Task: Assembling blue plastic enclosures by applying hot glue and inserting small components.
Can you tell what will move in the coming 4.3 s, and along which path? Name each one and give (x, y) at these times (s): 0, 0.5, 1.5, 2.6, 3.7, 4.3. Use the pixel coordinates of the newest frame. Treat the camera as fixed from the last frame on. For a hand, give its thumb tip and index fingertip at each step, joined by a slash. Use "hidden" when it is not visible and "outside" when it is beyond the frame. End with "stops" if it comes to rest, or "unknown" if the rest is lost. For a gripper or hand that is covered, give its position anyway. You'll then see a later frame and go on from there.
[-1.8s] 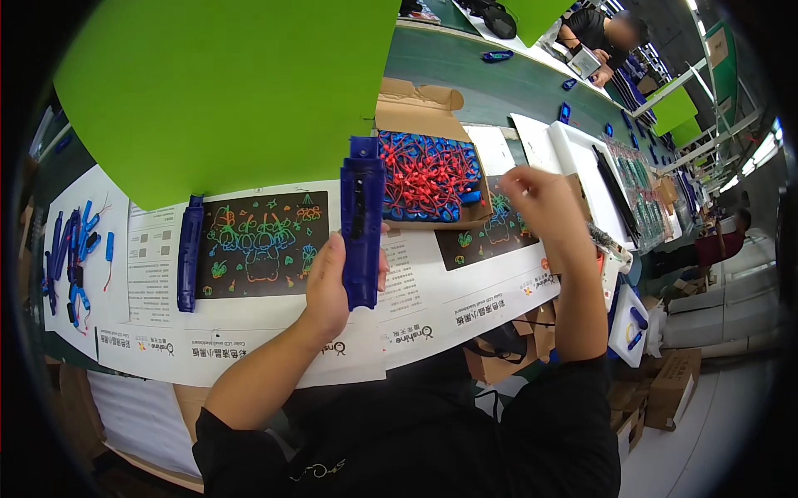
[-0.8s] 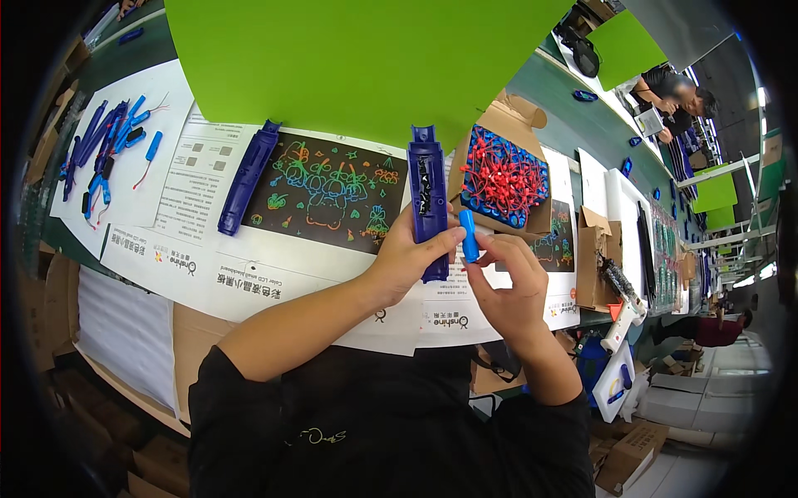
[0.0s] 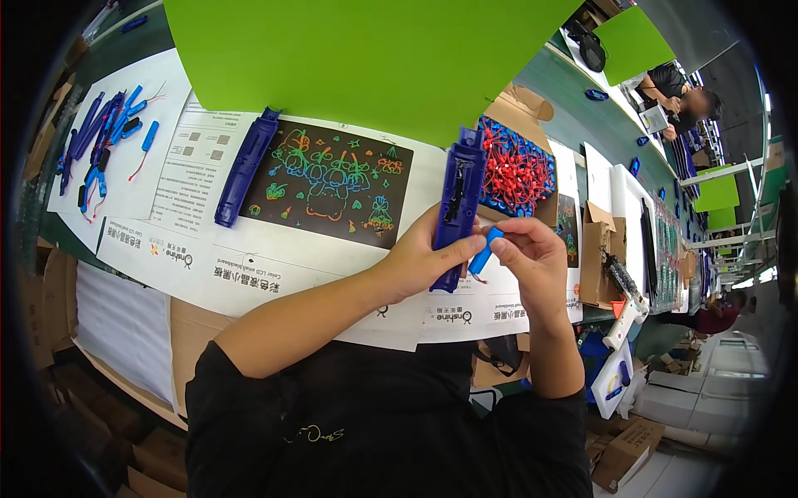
dark blue plastic enclosure: (458, 209) (468, 216) (457, 216) (600, 137) (587, 125) (587, 125)
light blue battery with red wire: (485, 250) (474, 213) (460, 205) (609, 128) hidden hidden
dark blue plastic enclosure: (246, 167) (246, 167) (246, 167) (246, 167) (251, 157) (436, 247)
left hand: (479, 231)/(478, 220) (445, 203)/(472, 227) (459, 216)/(468, 226) (477, 246)/(488, 227) (258, 156)/(234, 137) (419, 183)/(453, 224)
right hand: (498, 241)/(499, 223) (486, 192)/(492, 191) (475, 199)/(477, 179) (613, 114)/(594, 109) (633, 312)/(635, 333) (625, 323)/(630, 308)

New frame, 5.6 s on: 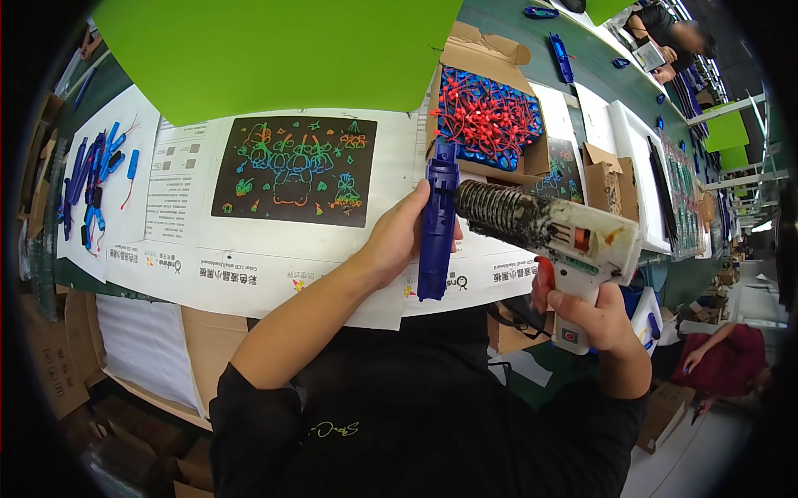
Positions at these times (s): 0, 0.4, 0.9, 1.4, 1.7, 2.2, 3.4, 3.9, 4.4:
dark blue plastic enclosure: (438, 220) (436, 221) (436, 223) (433, 222) (435, 222) (434, 221) (368, 192) (363, 188) (370, 193)
white hot glue gun: (567, 237) (572, 251) (584, 226) (581, 225) (594, 201) (597, 217) (735, 337) stops
left hand: (418, 180)/(454, 202) (422, 183)/(453, 201) (423, 183)/(452, 213) (423, 183)/(451, 215) (424, 183)/(452, 211) (416, 179)/(448, 199) (343, 155)/(390, 156) (329, 155)/(376, 156) (343, 156)/(391, 161)
right hand: (556, 304)/(543, 271) (555, 321)/(545, 288) (563, 298)/(553, 265) (561, 296)/(554, 253) (567, 274)/(553, 247) (576, 277)/(571, 235) (643, 266)/(637, 270) (611, 296)/(610, 292) (564, 189)/(575, 206)

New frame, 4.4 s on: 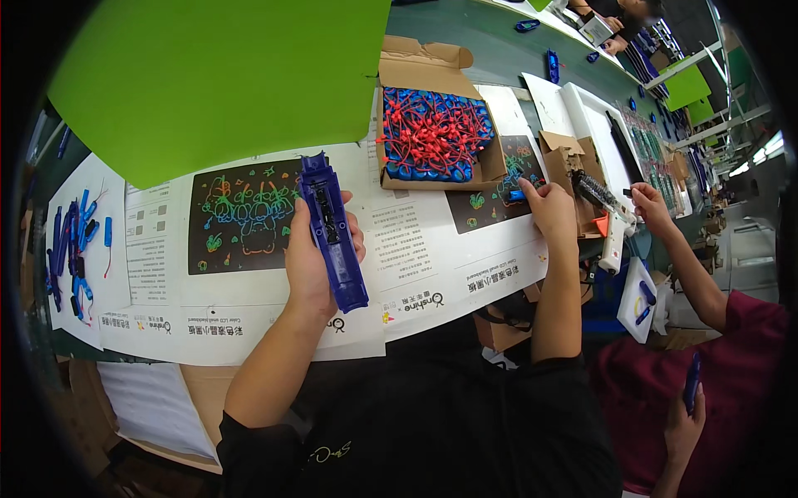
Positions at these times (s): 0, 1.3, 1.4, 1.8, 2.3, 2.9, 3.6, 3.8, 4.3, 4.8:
dark blue plastic enclosure: (332, 232) (385, 243) (385, 242) (378, 242) (380, 238) (371, 238) (380, 248) stops
light blue battery with red wire: (517, 194) (414, 240) (411, 242) (427, 220) (414, 257) (421, 249) (388, 234) (384, 238) (378, 237) (378, 244)
left hand: (300, 199)/(347, 196) (359, 206)/(400, 208) (361, 206)/(402, 209) (364, 210)/(400, 221) (412, 244)/(397, 218) (380, 218)/(392, 218) (349, 204)/(396, 233) (349, 204)/(395, 232) (351, 209)/(396, 224) (358, 224)/(394, 230)
right hand: (527, 185)/(541, 199) (418, 226)/(420, 210) (412, 225)/(417, 209) (438, 235)/(443, 218) (412, 265)/(407, 225) (438, 240)/(430, 221) (394, 225)/(388, 209) (392, 228)/(385, 213) (387, 231)/(380, 211) (381, 236)/(376, 220)

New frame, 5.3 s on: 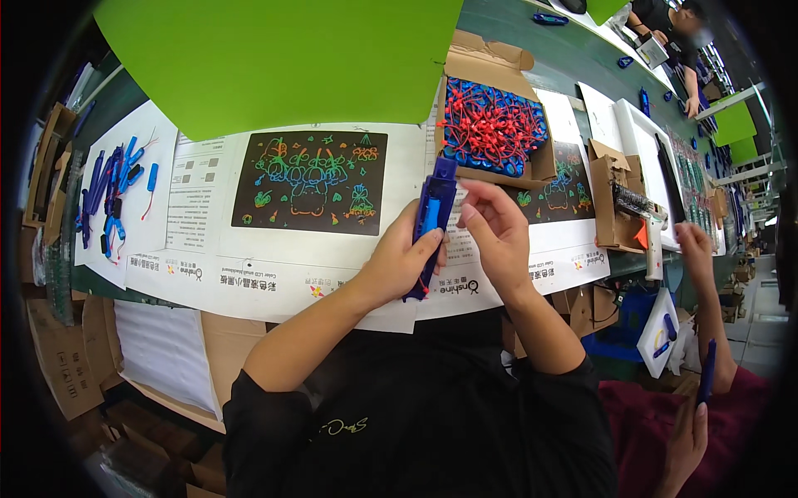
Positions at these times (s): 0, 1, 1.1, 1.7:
dark blue plastic enclosure: (430, 228) (444, 244) (442, 246) (644, 67)
light blue battery with red wire: (430, 218) (441, 240) (441, 244) hidden
left hand: (443, 231)/(446, 209) (450, 253)/(458, 228) (450, 256)/(458, 230) (422, 278)/(425, 229)
right hand: (464, 210)/(464, 182) (454, 203)/(428, 199) (453, 212)/(426, 206) (641, 41)/(628, 34)

